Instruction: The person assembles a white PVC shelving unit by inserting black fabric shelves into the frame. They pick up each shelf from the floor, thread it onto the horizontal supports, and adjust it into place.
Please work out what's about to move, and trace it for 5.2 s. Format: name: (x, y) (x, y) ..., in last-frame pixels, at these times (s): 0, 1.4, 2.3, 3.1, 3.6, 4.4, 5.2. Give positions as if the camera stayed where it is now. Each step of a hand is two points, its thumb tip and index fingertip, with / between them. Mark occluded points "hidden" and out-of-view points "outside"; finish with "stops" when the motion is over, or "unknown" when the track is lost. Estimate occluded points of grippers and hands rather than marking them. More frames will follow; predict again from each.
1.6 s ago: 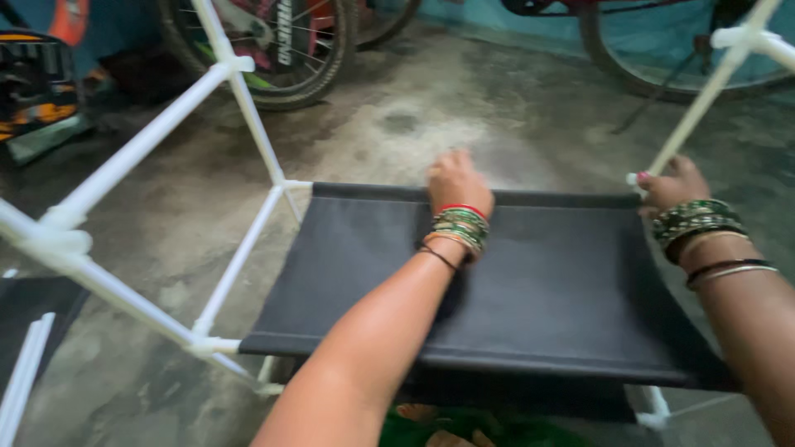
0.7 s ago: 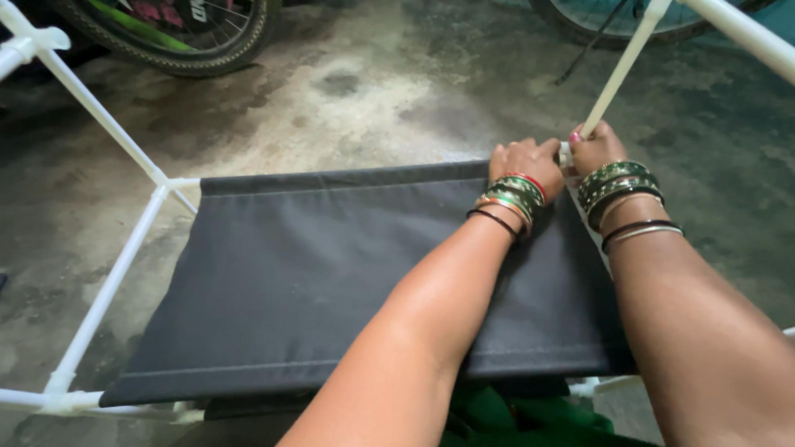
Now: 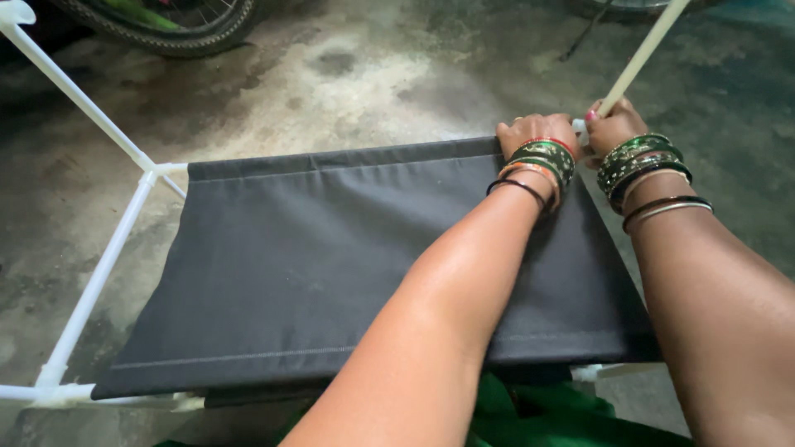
white PVC rack frame: (373, 248) (372, 236) (370, 234) (410, 224) (406, 209) (399, 205) (395, 172)
black fabric shelf: (373, 263) (374, 260) (373, 257) (420, 250) (405, 236) (400, 232) (395, 198)
left hand: (559, 129)/(560, 136) (568, 124)/(577, 124) (570, 122)/(577, 125) (289, 159)/(263, 154) (179, 133)/(187, 143) (199, 212)/(154, 182) (217, 214)/(197, 198)
right hand: (587, 115)/(591, 115) (587, 131)/(587, 125) (586, 133)/(587, 124) (587, 138)/(597, 138) (581, 111)/(576, 129) (575, 162)/(603, 165) (565, 190)/(588, 159)

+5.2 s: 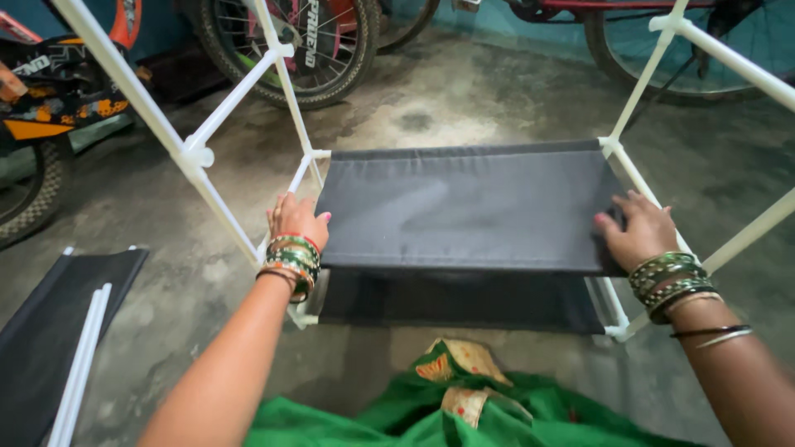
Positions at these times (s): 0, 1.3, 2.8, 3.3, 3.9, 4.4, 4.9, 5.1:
white PVC rack frame: (460, 199) (463, 190) (252, 315) stops
black fabric shelf: (56, 341) (56, 341) (56, 341) (56, 341) (101, 351) (102, 353) (151, 327) (156, 327)
pair of white plastic rods: (81, 370) (81, 370) (18, 348) outside stops
left hand: (325, 218)/(312, 206) (276, 215)/(277, 203) outside outside outside outside outside outside
right hand: (600, 216)/(618, 193) (670, 229)/(659, 219) (155, 323)/(175, 289) (49, 400)/(77, 368) (60, 424)/(76, 401) (63, 434)/(73, 413) (71, 434)/(84, 414) (76, 430)/(88, 411)

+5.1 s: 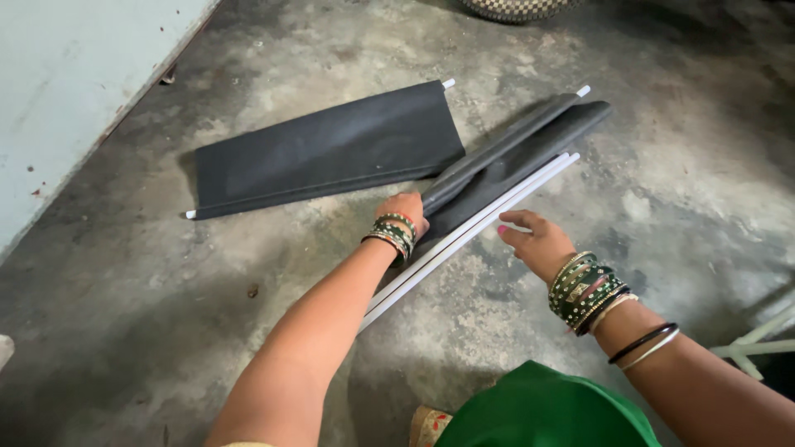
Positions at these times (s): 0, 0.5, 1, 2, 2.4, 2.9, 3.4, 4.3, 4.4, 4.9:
black fabric shelf: (497, 168) (594, 24) outside outside outside outside outside outside outside outside
left hand: (422, 222)/(411, 203) (408, 153)/(393, 128) (557, 114)/(583, 21) outside outside outside outside outside outside outside
right hand: (502, 231)/(502, 219) (575, 193)/(590, 170) unknown

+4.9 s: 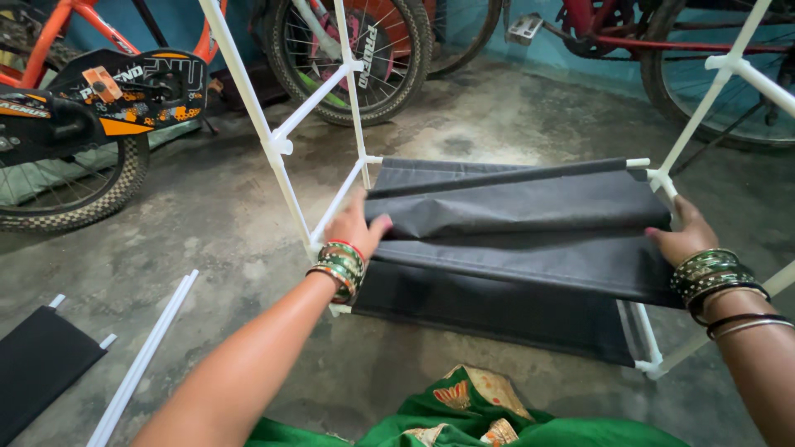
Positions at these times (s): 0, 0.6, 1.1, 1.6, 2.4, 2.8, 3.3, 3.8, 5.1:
black fabric shelf: (509, 205) (519, 216) (531, 216) (530, 220) (524, 200) (524, 195) (524, 192) (512, 189) (493, 197)
left hand: (384, 219)/(355, 190) (374, 214)/(350, 168) (338, 184)/(342, 174) (334, 173)/(338, 169) (299, 157)/(310, 174) (311, 160)/(318, 162) (305, 143)/(310, 151) (316, 136)/(306, 139) (298, 151)/(314, 157)
right hand: (647, 232)/(679, 197) (692, 233)/(715, 215) (729, 229)/(730, 232) (739, 240)/(726, 239) (757, 209)/(752, 198) (765, 203)/(751, 200) (778, 196)/(758, 194) (726, 199)/(703, 203) (446, 197)/(438, 169)

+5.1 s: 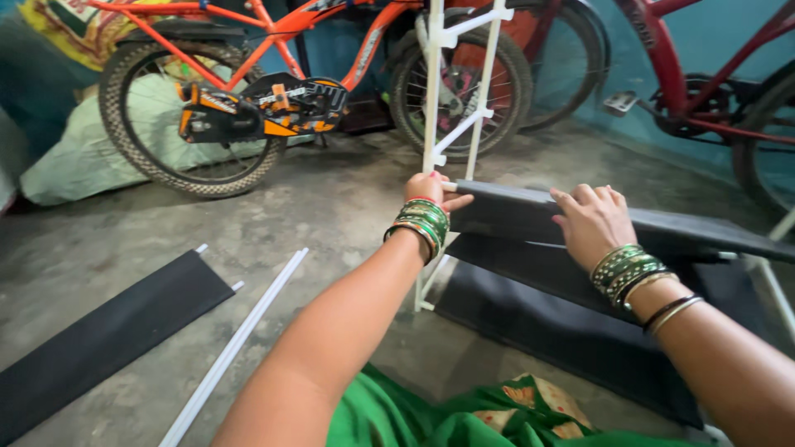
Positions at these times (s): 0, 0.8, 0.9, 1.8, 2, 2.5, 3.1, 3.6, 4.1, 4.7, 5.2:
white PVC rack frame: (596, 217) (589, 218) (588, 216) (584, 217) (580, 211) (583, 213) (585, 216) (569, 214) (577, 217) (594, 218) (660, 225)
black fabric shelf: (596, 226) (595, 238) (593, 238) (583, 236) (585, 236) (588, 236) (589, 238) (573, 231) (581, 233) (600, 241) (663, 244)
left hand: (432, 168)/(443, 174) (447, 153)/(445, 149) (442, 154)/(442, 152) (447, 159)/(443, 157) (447, 159)/(443, 159) (446, 159)/(439, 160) (445, 159)/(439, 160) (435, 159)/(432, 157) (434, 159)/(431, 156) (439, 159)/(439, 156) (554, 191)/(559, 167)
right hand: (557, 218)/(554, 196) (573, 212)/(534, 175) (571, 210)/(535, 175) (563, 219)/(528, 186) (567, 220)/(531, 186) (566, 217)/(532, 183) (563, 213)/(529, 184) (537, 200)/(523, 185) (534, 197)/(524, 185) (513, 195)/(508, 179) outside

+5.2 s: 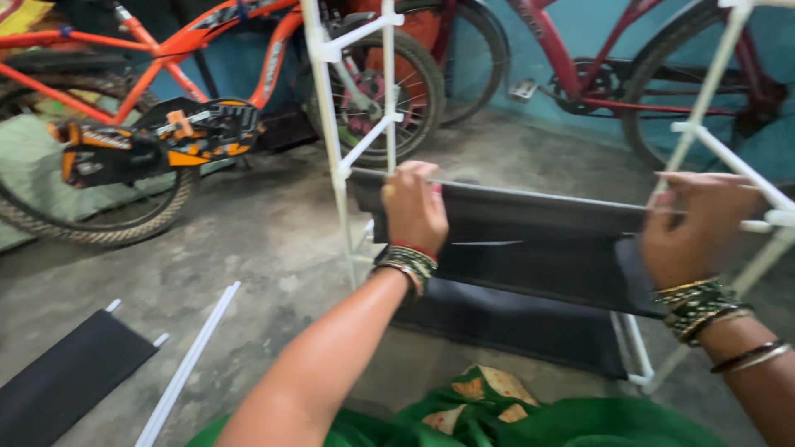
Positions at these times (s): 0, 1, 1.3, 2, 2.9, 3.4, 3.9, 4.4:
white PVC rack frame: (528, 205) (535, 192) (533, 192) (540, 195) (537, 192) (539, 195) (536, 196) (514, 197)
black fabric shelf: (534, 221) (498, 217) (499, 217) (500, 218) (500, 214) (502, 218) (495, 217) (506, 220)
left hand: (436, 187)/(433, 163) (723, 221)/(753, 212) (722, 222)/(747, 218) (733, 213)/(782, 195) (738, 218)/(756, 207) (730, 221)/(760, 210) (737, 223)/(756, 211) (557, 193)/(543, 172)
right hand: (662, 196)/(668, 187) (769, 196)/(743, 200) (767, 194)/(738, 198) (774, 197)/(747, 200) (782, 184)/(752, 195) (769, 192)/(757, 201) (757, 198)/(747, 202) (746, 186)/(744, 185)

